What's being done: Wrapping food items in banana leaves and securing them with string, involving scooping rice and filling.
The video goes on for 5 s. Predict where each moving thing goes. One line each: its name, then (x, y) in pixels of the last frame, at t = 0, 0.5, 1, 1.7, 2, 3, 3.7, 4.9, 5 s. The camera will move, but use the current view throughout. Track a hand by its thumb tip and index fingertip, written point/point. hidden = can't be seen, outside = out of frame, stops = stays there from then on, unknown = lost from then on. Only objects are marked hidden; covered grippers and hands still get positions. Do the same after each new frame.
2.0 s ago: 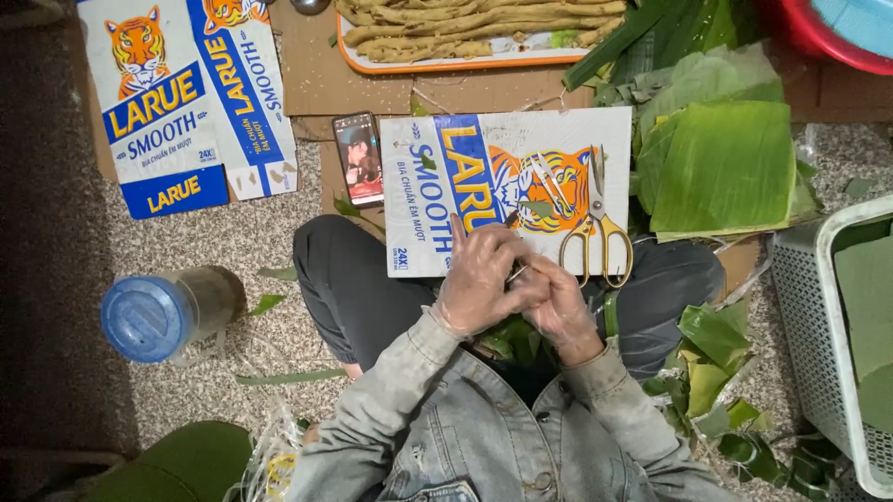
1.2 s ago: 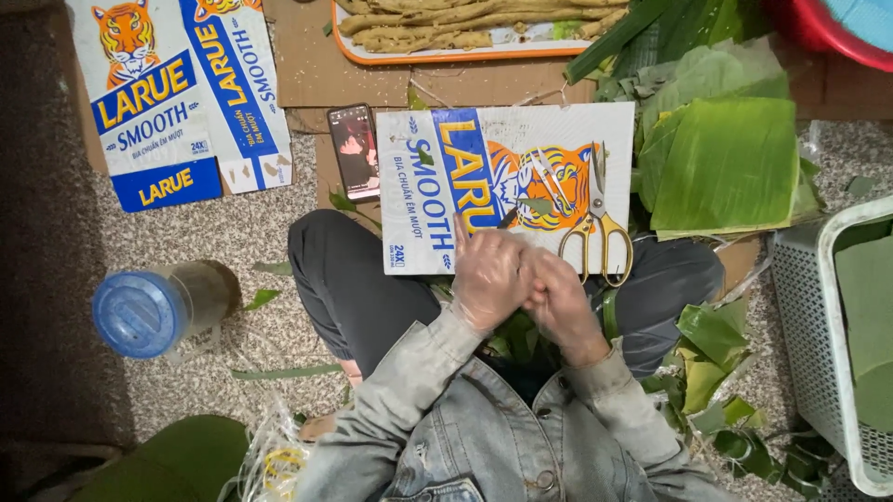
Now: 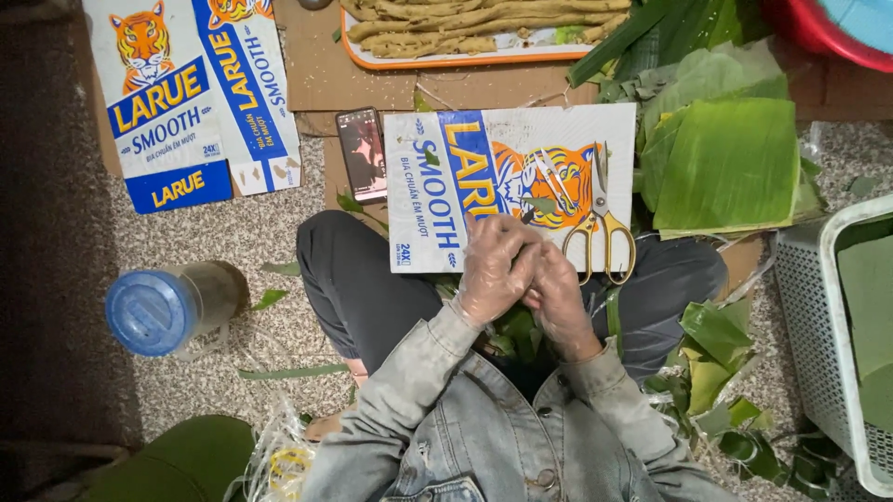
left hand: (537, 247)/(538, 241) (533, 253)/(530, 249) (520, 240)/(520, 242) (519, 239)/(515, 242) (508, 235)/(508, 243) (530, 244)/(526, 249) (546, 256)/(541, 253) (523, 248)/(536, 230) (524, 249)/(538, 233)
right hand: (533, 255)/(530, 257) (543, 244)/(537, 254) (557, 250)/(542, 243) (540, 248)/(530, 253) (531, 266)/(527, 257) (530, 246)/(527, 239) (548, 249)/(549, 264) (542, 283)/(548, 279) (545, 267)/(545, 272)

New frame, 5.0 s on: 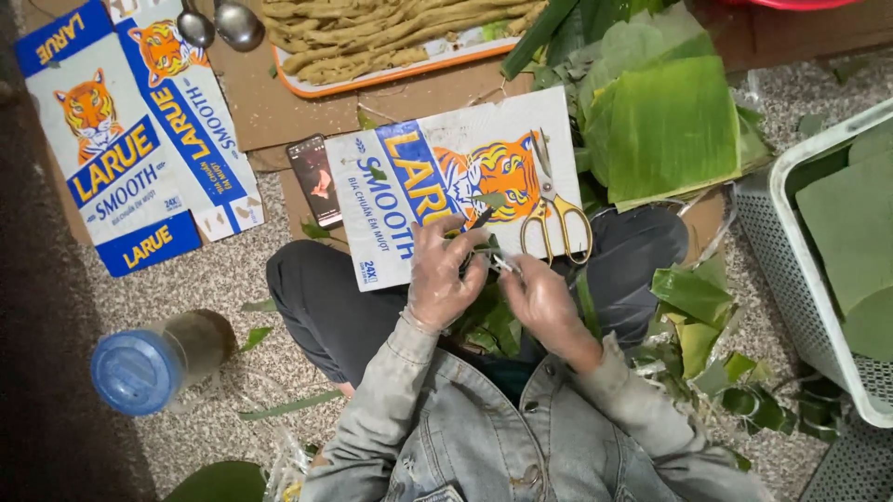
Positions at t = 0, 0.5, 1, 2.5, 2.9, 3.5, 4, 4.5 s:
small tied banana leaf parcel: (483, 254) (481, 258) (472, 257) (469, 289) (457, 290) (465, 288) (455, 290) (481, 296)
left hand: (478, 255)/(487, 238) (484, 258)/(486, 252) (479, 255)/(476, 237) (485, 298)/(470, 248) (445, 274)/(442, 246) (485, 304)/(463, 249) (466, 282)/(451, 245) (483, 325)/(477, 260)
right hand: (502, 269)/(505, 274) (496, 257)/(502, 247) (480, 267)/(458, 238) (502, 279)/(492, 282) (473, 305)/(476, 278) (497, 308)/(490, 301) (478, 308)/(474, 298) (500, 313)/(502, 320)

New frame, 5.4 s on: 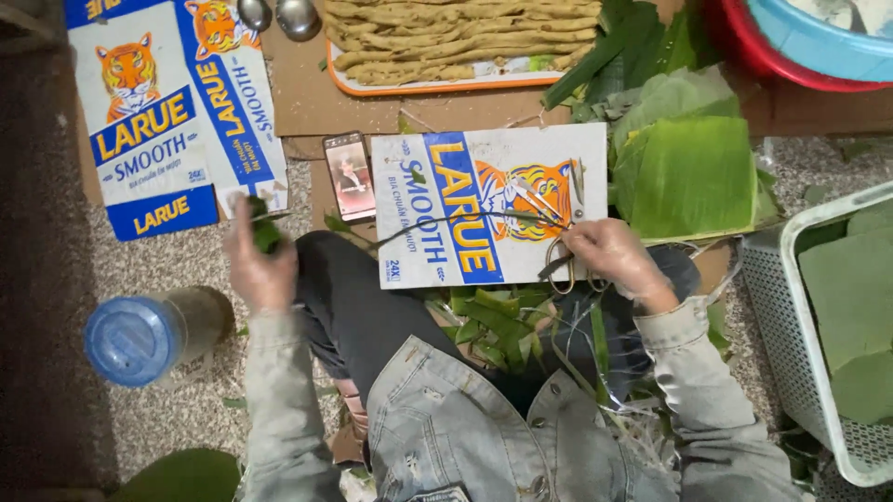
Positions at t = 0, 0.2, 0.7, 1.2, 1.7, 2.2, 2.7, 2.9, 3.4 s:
small tied banana leaf parcel: (262, 227) (288, 238) (806, 372) hidden hidden hidden hidden hidden hidden
layered banana leaf sheets: (689, 167) (689, 167) (689, 167) (689, 167) (677, 157) (675, 151) (691, 154) (712, 146) (614, 187)
left hand: (281, 238)/(243, 198) (321, 242)/(260, 204) (460, 265)/(456, 226) (462, 268)/(457, 235) (459, 268)/(451, 232) (458, 267)/(453, 230) (463, 265)/(458, 231) (463, 265)/(460, 230) (455, 237)/(484, 229)
right hand: (572, 241)/(569, 244) (561, 238)/(583, 214) (816, 360)/(817, 346) outside (712, 191)/(768, 174) (705, 185)/(752, 164) (717, 183)/(729, 175) (745, 188)/(755, 178) (640, 221)/(658, 203)

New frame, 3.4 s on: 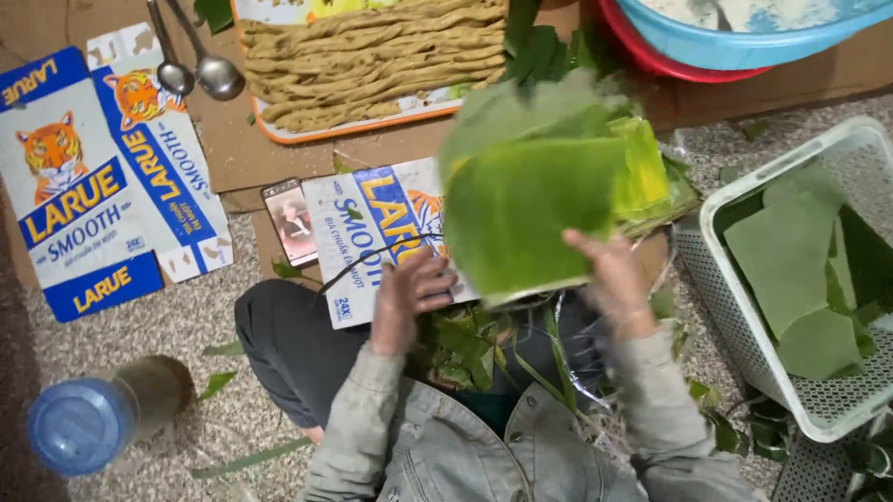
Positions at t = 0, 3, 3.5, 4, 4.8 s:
layered banana leaf sheets: (533, 195) (436, 244) (438, 245) (426, 256) (436, 248)
metal rice spoon: hidden hidden outside (448, 234) (421, 239)
left hand: (395, 259)/(427, 249) (461, 225)/(452, 219) (466, 232)/(459, 226) (389, 241)/(402, 225) (386, 249)/(391, 235)

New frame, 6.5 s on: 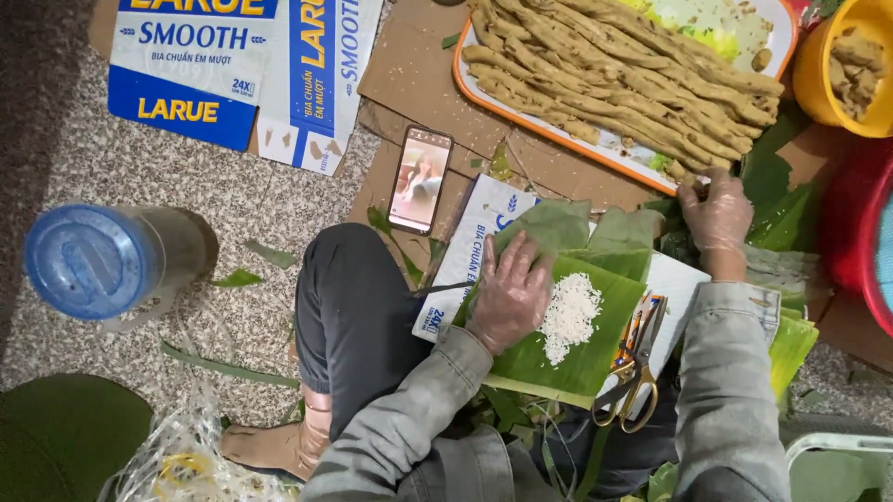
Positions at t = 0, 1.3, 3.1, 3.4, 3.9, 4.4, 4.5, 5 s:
metal rice spoon: hidden outside outside outside outside (805, 316) (772, 330) (645, 354)
piece of tan bean filling: (691, 179) (597, 298) (600, 308) stops
left hand: (549, 280)/(547, 255) (545, 276)/(553, 256) (539, 285)/(546, 261) (543, 278)/(552, 255) (542, 274)/(545, 254) (545, 268)/(552, 251) (549, 269)/(559, 255) (566, 285)/(569, 268)
right hand: (685, 191)/(705, 179) (588, 305)/(598, 300) outside outside outside unknown

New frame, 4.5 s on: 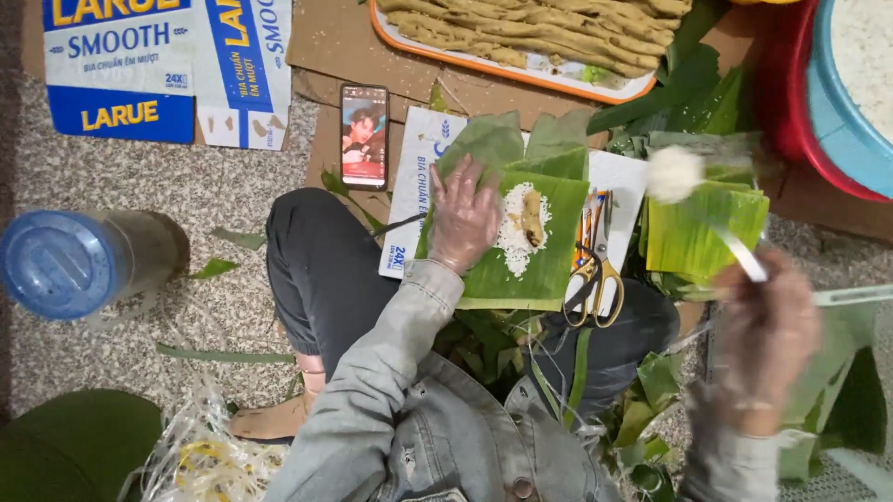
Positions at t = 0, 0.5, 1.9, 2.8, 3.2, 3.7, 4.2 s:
metal rice spoon: (691, 192) (568, 238) hidden hidden hidden hidden hidden
left hand: (491, 196)/(496, 180) (510, 207)/(508, 189) (507, 203)/(507, 189) (454, 239)/(458, 223) (449, 233)/(421, 231) (495, 224)/(485, 224) (516, 226)/(503, 228)
right hand: (780, 281)/(773, 264) (614, 314)/(604, 299) unknown

